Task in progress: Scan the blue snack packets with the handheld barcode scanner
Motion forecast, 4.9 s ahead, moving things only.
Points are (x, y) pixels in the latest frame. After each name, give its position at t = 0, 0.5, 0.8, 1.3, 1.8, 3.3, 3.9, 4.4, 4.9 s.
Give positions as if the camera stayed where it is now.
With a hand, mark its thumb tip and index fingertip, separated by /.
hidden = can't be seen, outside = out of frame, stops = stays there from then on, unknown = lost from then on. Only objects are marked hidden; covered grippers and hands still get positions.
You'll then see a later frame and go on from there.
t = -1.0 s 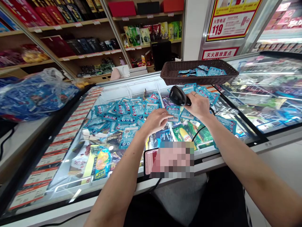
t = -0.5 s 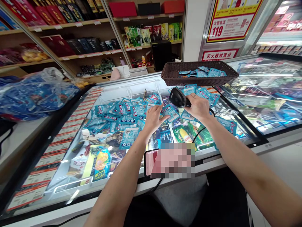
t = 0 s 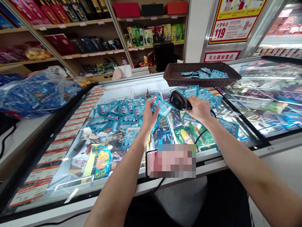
black handheld barcode scanner: (179, 101) (176, 106) (176, 107) (175, 108) (175, 107) (177, 98) (186, 80) (210, 81) (214, 80)
left hand: (160, 108)/(155, 102) (156, 106)/(150, 101) (156, 106)/(150, 101) (157, 106)/(150, 101) (157, 106)/(151, 100) (151, 111)/(155, 108) (156, 112)/(160, 109) (170, 110)/(170, 103) (194, 93)/(190, 86)
right hand: (186, 106)/(186, 102) (184, 111)/(183, 105) (184, 112)/(182, 106) (183, 112)/(182, 107) (183, 112)/(182, 106) (185, 103)/(185, 100) (190, 92)/(193, 89) (208, 92)/(210, 91) (212, 90)/(211, 92)

